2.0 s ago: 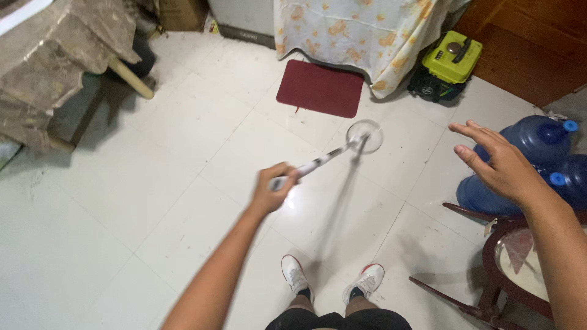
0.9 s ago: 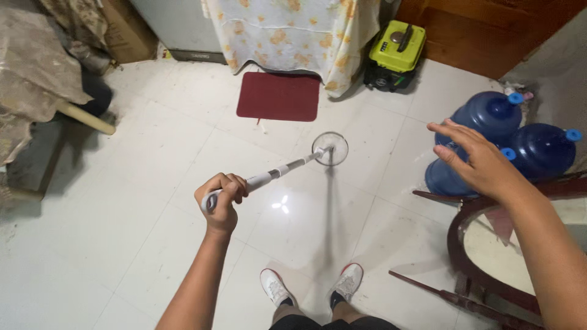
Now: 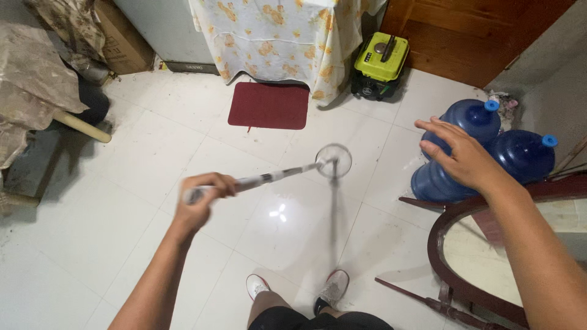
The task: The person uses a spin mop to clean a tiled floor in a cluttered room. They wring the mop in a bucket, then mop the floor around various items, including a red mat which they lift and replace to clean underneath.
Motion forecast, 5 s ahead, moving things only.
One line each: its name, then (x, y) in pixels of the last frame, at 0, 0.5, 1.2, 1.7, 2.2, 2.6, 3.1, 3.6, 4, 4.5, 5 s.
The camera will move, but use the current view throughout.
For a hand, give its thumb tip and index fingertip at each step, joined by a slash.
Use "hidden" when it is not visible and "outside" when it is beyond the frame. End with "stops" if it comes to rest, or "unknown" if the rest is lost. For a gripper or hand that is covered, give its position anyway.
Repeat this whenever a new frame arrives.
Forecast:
white spin mop: (276, 175) (337, 136) (228, 150) (218, 132) (138, 33) outside outside outside outside (134, 90) (134, 90)
left hand: (215, 195)/(222, 199) (311, 149)/(316, 155) (150, 121)/(154, 131) (209, 112)/(214, 118) outside/(130, 3) outside outside outside outside (162, 50)/(163, 52) (212, 86)/(213, 88)
right hand: (422, 146)/(417, 124) (457, 158)/(452, 136) (385, 133)/(384, 111) (301, 104)/(304, 88) (269, 56)/(275, 43) outside outside outside outside (259, 44)/(260, 43) (286, 95)/(289, 98)

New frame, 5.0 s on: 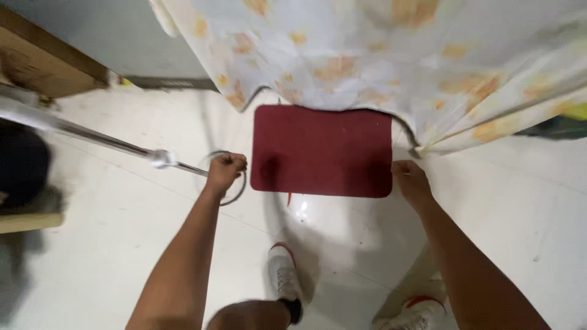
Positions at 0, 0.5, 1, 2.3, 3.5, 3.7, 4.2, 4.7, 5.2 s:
red floor mat: (322, 152) (322, 152) (320, 154) (398, 220) (484, 192) (480, 180) stops
left hand: (243, 157)/(245, 158) (242, 152)/(242, 152) (255, 164)/(243, 162) (332, 170)/(327, 174) (414, 164)/(406, 162) (397, 172)/(389, 176) (307, 143)/(307, 145) outside/(10, 139) outside
right hand: (394, 165)/(394, 165) (386, 172)/(390, 171) (383, 175)/(395, 170) (505, 234)/(507, 236) (560, 231)/(584, 233) (523, 215)/(531, 212) (415, 167)/(409, 157) (275, 66)/(275, 65) outside

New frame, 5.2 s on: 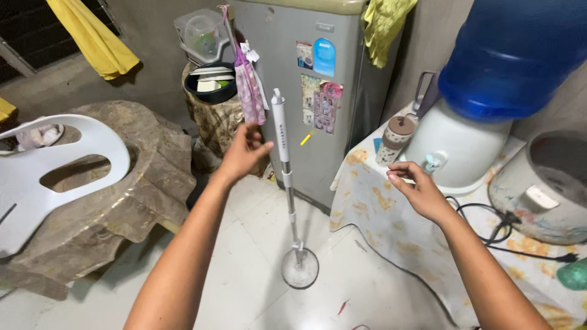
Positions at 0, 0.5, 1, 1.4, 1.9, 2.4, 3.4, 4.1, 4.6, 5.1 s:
white spin mop: (288, 183) (290, 177) (275, 211) (246, 251) outside outside outside outside outside outside
left hand: (272, 146)/(256, 125) (288, 118)/(263, 95) (275, 152)/(272, 149) (248, 219)/(242, 228) outside outside outside outside outside outside
right hand: (392, 178)/(392, 171) (435, 185)/(431, 175) (447, 266)/(447, 256) (447, 329)/(443, 329) outside outside outside outside outside outside

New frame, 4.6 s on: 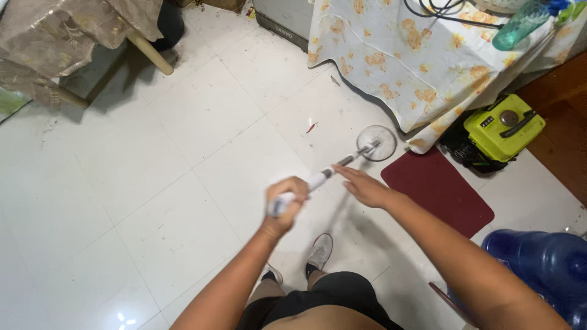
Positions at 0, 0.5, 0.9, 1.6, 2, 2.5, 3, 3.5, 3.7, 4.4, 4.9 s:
white spin mop: (328, 172) (276, 176) (315, 160) (227, 150) (272, 131) (313, 113) (294, 102) (264, 111) (259, 105) (224, 98) (219, 84)
left hand: (301, 197)/(299, 201) (224, 190)/(223, 206) (298, 186)/(294, 188) (174, 157)/(174, 170) (235, 144)/(233, 148) (285, 132)/(285, 129) (270, 109)/(269, 116) (225, 119)/(224, 126) (217, 107)/(218, 117) (179, 108)/(177, 111) (184, 90)/(182, 97)
right hand: (344, 184)/(333, 165) (301, 191)/(289, 169) (335, 176)/(326, 154) (254, 171)/(249, 149) (295, 154)/(290, 134) (331, 133)/(324, 117) (316, 126)/(307, 108) (288, 130)/(277, 115) (285, 125)/(273, 110) (245, 124)/(247, 104) (240, 107)/(240, 88)

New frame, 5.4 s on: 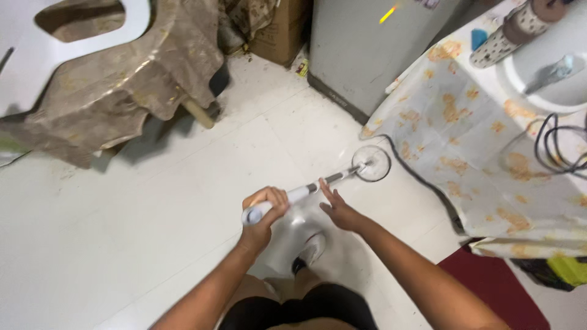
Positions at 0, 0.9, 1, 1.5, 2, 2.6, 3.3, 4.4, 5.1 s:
white spin mop: (313, 187) (323, 142) (335, 138) (300, 125) (315, 128) (345, 144) (359, 161) (334, 227) (331, 272)
left hand: (286, 205)/(277, 213) (302, 146)/(300, 150) (319, 144)/(312, 148) (267, 116)/(262, 126) (289, 125)/(289, 131) (320, 142)/(321, 144) (336, 157)/(335, 164) (310, 263)/(305, 261) (282, 300)/(277, 315)
right hand: (323, 206)/(323, 181) (336, 167)/(333, 144) (344, 165)/(342, 144) (314, 150)/(311, 132) (322, 147)/(321, 133) (342, 157)/(343, 148) (351, 173)/(353, 163) (333, 226)/(336, 210) (337, 279)/(338, 252)

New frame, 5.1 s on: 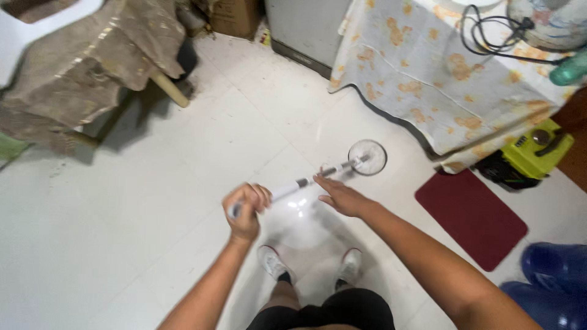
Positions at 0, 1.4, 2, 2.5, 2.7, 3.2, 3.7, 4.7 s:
white spin mop: (304, 182) (356, 175) (373, 183) (373, 245) (416, 238) (399, 294) (449, 268) (407, 277)
left hand: (253, 193)/(254, 209) (300, 161)/(303, 173) (325, 174)/(331, 183) (300, 234)/(301, 250) (373, 245)/(373, 253) (321, 280)/(327, 297) (413, 274)/(409, 282) (349, 284)/(353, 293)
right hand: (319, 199)/(316, 177) (519, 235)/(524, 207) (556, 310)/(567, 275) outside outside outside outside outside

